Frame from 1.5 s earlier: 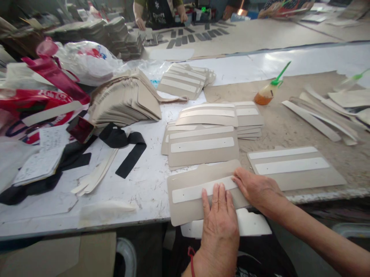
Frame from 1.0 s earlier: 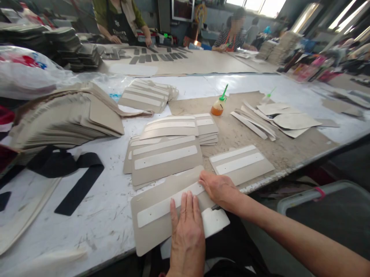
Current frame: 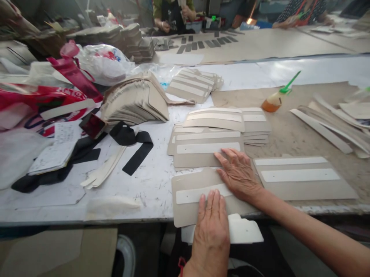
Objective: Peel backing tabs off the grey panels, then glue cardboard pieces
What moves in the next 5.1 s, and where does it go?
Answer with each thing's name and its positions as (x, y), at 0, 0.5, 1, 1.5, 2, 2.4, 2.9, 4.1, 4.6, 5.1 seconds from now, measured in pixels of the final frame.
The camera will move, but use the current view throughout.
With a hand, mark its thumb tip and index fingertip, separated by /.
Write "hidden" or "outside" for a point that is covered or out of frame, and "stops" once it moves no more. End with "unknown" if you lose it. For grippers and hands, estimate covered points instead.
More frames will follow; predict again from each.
bunch of white strips: (227, 231) (213, 231) (186, 237) (184, 241) (183, 242) (178, 234) (170, 217) (174, 216) (176, 212) (177, 212)
left hand: (222, 216)/(222, 199) (202, 218)/(209, 199) (187, 227)/(188, 204) (171, 234)/(179, 210) (174, 231)/(181, 211) (169, 228)/(172, 205) (175, 205)/(174, 196) (183, 202)/(177, 204) (182, 201)/(180, 203) (180, 201)/(179, 204)
right hand: (219, 169)/(216, 155) (219, 169)/(216, 156) (218, 169)/(216, 156) (204, 185)/(203, 182) (190, 198)/(193, 192) (190, 198)/(191, 194) (191, 198)/(192, 196) (195, 198)/(193, 196) (192, 195)/(192, 194) (192, 195)/(189, 192)

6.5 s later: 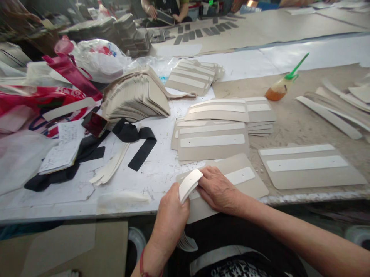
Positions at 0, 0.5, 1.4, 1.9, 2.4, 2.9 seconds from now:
left hand: (183, 195)/(185, 196) (184, 198)/(185, 199) (183, 197)/(184, 198) (184, 194)/(185, 197) (181, 195)/(183, 195) (180, 193)/(179, 192)
right hand: (198, 187)/(194, 184) (199, 189)/(196, 188) (198, 190)/(197, 188) (199, 190)/(195, 186) (201, 189)/(194, 185) (181, 187)/(174, 167)

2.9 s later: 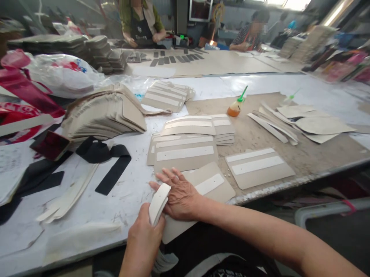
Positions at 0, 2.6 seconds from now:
right hand: (158, 205)/(151, 185) (169, 223)/(161, 189)

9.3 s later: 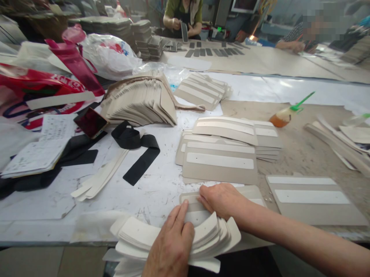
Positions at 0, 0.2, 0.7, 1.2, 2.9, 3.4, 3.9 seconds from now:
bunch of white strips: (173, 242) (174, 241) (168, 238) (169, 237) hidden hidden (199, 233)
narrow cardboard strip: (217, 195) (218, 194) (220, 193) (224, 194) (221, 193) (224, 194) (229, 196)
left hand: (173, 239)/(189, 239) (176, 237)/(188, 240) (179, 228)/(190, 221) (181, 230)/(189, 231) unknown
right hand: (199, 196)/(205, 198) (198, 197)/(204, 197) (220, 193)/(225, 196) (224, 192)/(227, 197) (249, 188)/(252, 190) (271, 189)/(270, 192) (225, 176)/(228, 153)

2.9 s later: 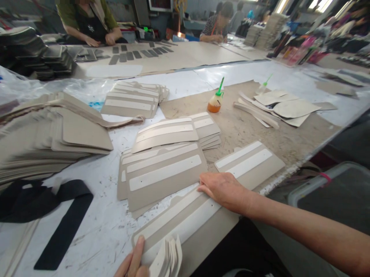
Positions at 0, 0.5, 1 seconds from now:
right hand: (200, 188)/(204, 187) (217, 178)/(219, 181) (165, 196)/(161, 169)

